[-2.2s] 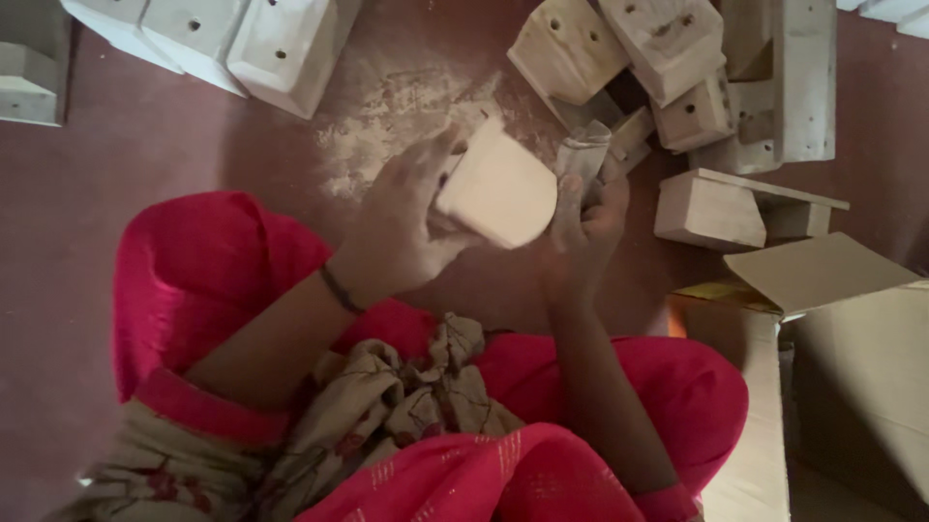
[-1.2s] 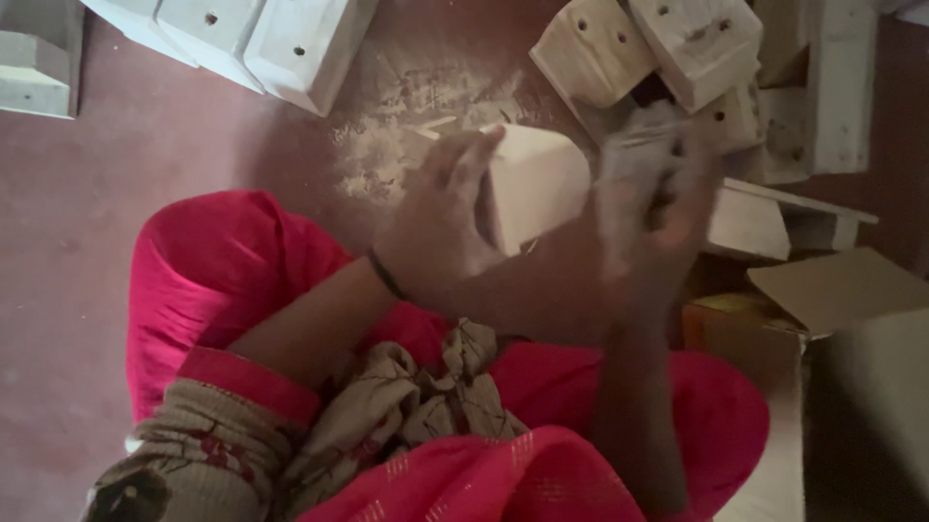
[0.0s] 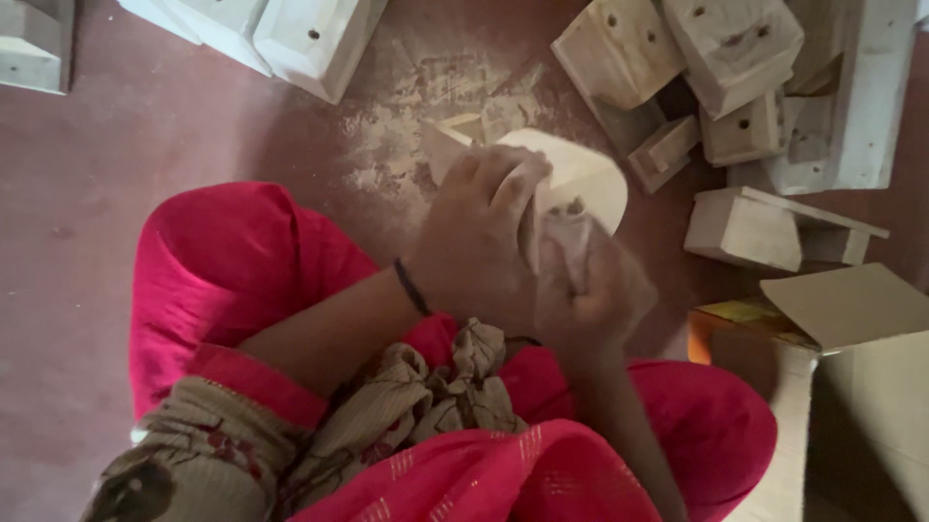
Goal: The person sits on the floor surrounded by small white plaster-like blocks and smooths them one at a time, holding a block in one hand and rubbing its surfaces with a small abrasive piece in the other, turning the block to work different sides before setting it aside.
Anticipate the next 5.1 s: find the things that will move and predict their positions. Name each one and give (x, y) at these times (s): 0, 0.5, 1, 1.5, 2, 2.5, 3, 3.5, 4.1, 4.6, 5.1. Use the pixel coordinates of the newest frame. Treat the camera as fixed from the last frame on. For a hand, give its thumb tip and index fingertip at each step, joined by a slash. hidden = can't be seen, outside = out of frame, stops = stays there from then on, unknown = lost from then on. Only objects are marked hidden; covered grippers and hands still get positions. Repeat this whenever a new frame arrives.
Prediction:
pale wooden block with rounded end: (559, 186) (551, 182) (542, 175) (539, 167) (556, 184) (577, 192) (575, 186) (563, 203) (575, 171) (563, 166) (560, 196)
folded piece of sandpaper: (568, 241) (624, 220) (541, 256) (600, 206) (551, 247) (559, 253) (580, 227) (596, 198) (549, 232) (532, 239) (588, 214)
left hand: (537, 232)/(546, 164) (540, 230)/(523, 137) (534, 221)/(504, 128) (532, 222)/(502, 121) (534, 201)/(529, 109) (550, 211)/(567, 128) (550, 232)/(573, 141) (557, 214)/(571, 144) (552, 192)/(545, 97) (543, 193)/(539, 98) (550, 232)/(563, 133)
right hand: (568, 226)/(592, 200) (593, 222)/(601, 216) (535, 234)/(568, 205) (571, 210)/(592, 196) (558, 258)/(563, 241) (569, 243)/(577, 224) (580, 224)/(590, 217) (585, 207)/(587, 205) (553, 236)/(555, 212) (552, 241)/(545, 221) (577, 212)/(591, 200)

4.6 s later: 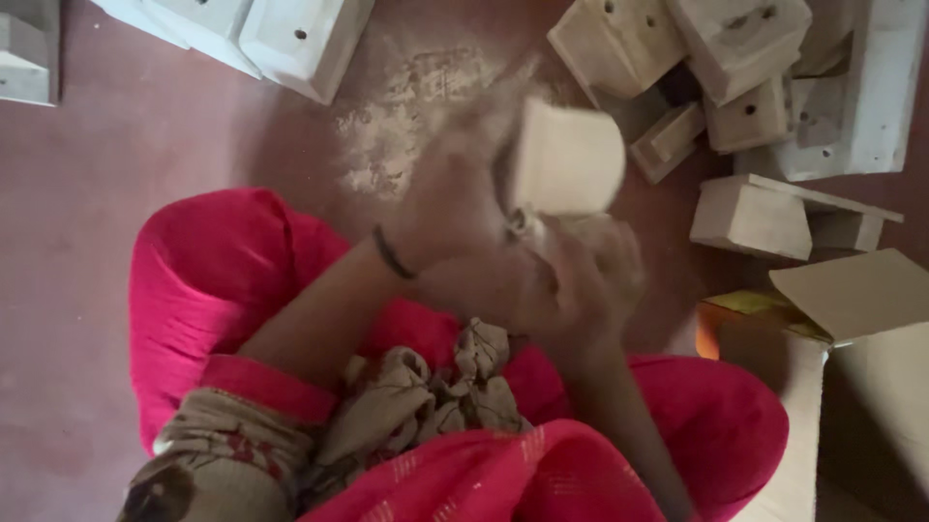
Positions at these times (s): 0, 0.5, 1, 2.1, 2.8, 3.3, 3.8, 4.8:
pale wooden block with rounded end: (563, 160) (562, 189) (563, 151) (578, 191) (573, 189) (561, 186) (565, 181) (563, 179)
folded piece of sandpaper: (534, 235) (590, 208) (562, 223) (639, 200) (643, 187) (603, 209) (594, 210) (600, 206)
left hand: (544, 187)/(536, 90) (553, 226)/(562, 125) (536, 196)/(526, 85) (557, 210)/(573, 134) (550, 234)/(557, 136) (553, 222)/(560, 144) (542, 213)/(557, 136) (555, 237)/(553, 131)
right hand: (554, 236)/(547, 216) (579, 206)/(593, 194) (560, 225)/(569, 226) (616, 180)/(650, 173) (602, 197)/(629, 179) (593, 197)/(631, 170) (584, 197)/(620, 176) (592, 195)/(626, 180)

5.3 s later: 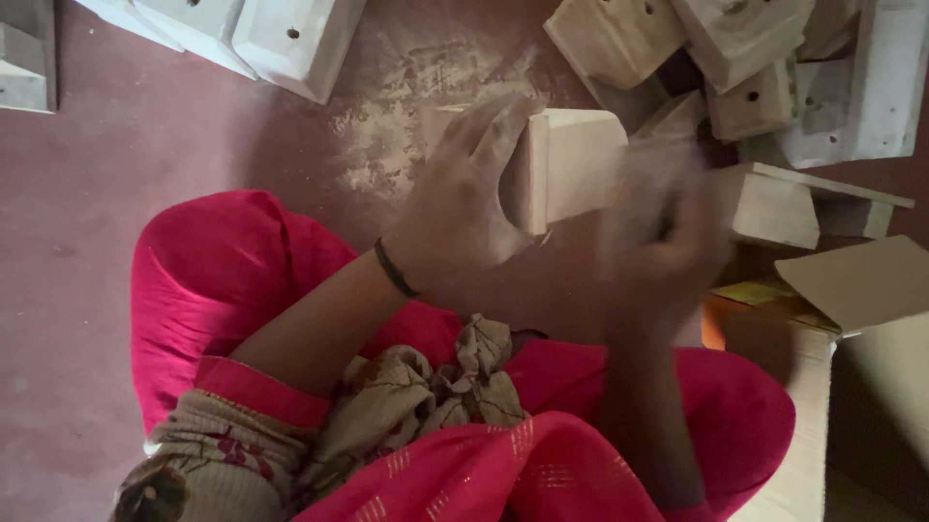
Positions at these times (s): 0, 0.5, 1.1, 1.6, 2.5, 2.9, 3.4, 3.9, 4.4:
pale wooden block with rounded end: (566, 164) (560, 145) (573, 164) (571, 156) (570, 142) (566, 153) (572, 170) (576, 169) (577, 160)
folded piece of sandpaper: (650, 186) (567, 191) (679, 168) (661, 179) (564, 201) (582, 190) (638, 177) (646, 173) (585, 204)
left hand: (546, 222)/(524, 100) (550, 220)/(514, 81) (543, 222)/(536, 101) (549, 221)/(528, 93) (554, 220)/(531, 97) (548, 216)/(537, 106) (554, 219)/(545, 103) (561, 222)/(552, 104) (556, 201)/(557, 110)
right hand: (636, 184)/(653, 173) (577, 196)/(622, 153) (659, 163)/(695, 147) (647, 172)/(692, 150) (563, 207)/(607, 168) (590, 192)/(632, 163) (614, 192)/(641, 165) (617, 181)/(651, 158) (609, 186)/(648, 159)

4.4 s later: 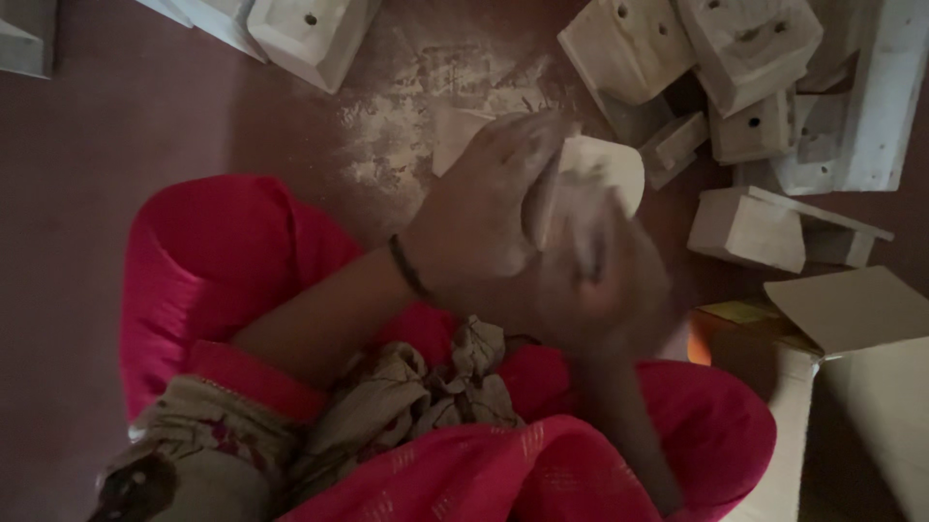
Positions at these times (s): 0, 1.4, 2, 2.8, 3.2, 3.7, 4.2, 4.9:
folded piece of sandpaper: (584, 215) (615, 212) (650, 192) (601, 210) (578, 210) (655, 186) (585, 208) (603, 206)
left hand: (556, 210)/(565, 120) (561, 214)/(564, 113) (560, 227)/(555, 119) (563, 225)/(565, 131) (554, 227)/(558, 123) (548, 214)/(562, 133) (552, 232)/(554, 129) (550, 225)/(558, 118)
right hand: (608, 199)/(648, 175) (648, 184)/(685, 164) (626, 193)/(667, 179) (592, 203)/(635, 181) (569, 206)/(608, 187) (624, 198)/(662, 179) (590, 204)/(607, 215) (617, 200)/(647, 179)

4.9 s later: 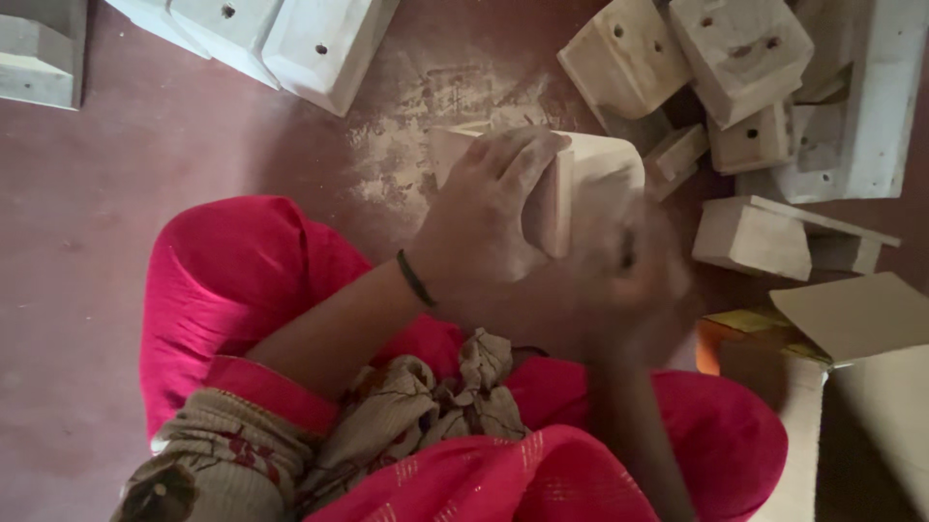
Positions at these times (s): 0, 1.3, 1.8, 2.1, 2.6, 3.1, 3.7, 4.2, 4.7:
pale wooden block with rounded end: (581, 177) (583, 205) (578, 170) (572, 173) (568, 168) (553, 175) (574, 197) (570, 179) (562, 176)
folded piece of sandpaper: (607, 218) (657, 197) (561, 223) (600, 210) (586, 213) (607, 209) (644, 191) (548, 222) (614, 193)
left hand: (555, 238)/(559, 134) (564, 263)/(578, 156) (558, 236)/(558, 133) (553, 237)/(553, 131) (548, 239)/(540, 129) (532, 226)/(515, 112) (562, 257)/(554, 148) (544, 232)/(537, 130) (543, 231)/(529, 114)
right hand: (621, 212)/(649, 190) (640, 190)/(681, 181) (562, 223)/(606, 193) (605, 211)/(642, 190) (592, 207)/(619, 188) (579, 216)/(620, 189) (615, 209)/(649, 188) (550, 217)/(591, 192) (593, 205)/(628, 191)

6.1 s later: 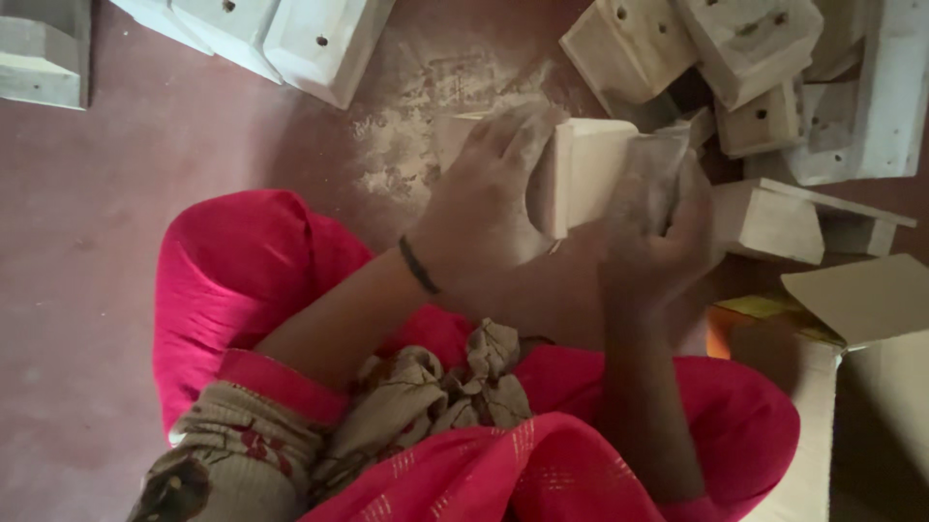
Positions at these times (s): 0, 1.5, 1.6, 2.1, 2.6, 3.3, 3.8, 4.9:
pale wooden block with rounded end: (584, 171) (575, 179) (572, 176) (535, 106) (521, 142) (503, 98) (551, 148) (531, 165)
folded piece of sandpaper: (656, 174) (692, 188) (697, 188) (601, 182) (588, 173) (627, 170) (637, 194) (628, 214)
left hand: (561, 222)/(553, 112) (548, 231)/(543, 115) (549, 225)/(549, 106) (540, 187)/(511, 92) (505, 204)/(518, 97) (516, 163)/(476, 64) (565, 222)/(528, 98) (555, 219)/(523, 98)
right hand: (624, 188)/(658, 166) (693, 188)/(714, 153) (697, 191)/(721, 157) (595, 190)/(611, 150) (591, 203)/(593, 155) (622, 192)/(660, 137) (623, 209)/(669, 171) (619, 224)/(662, 174)

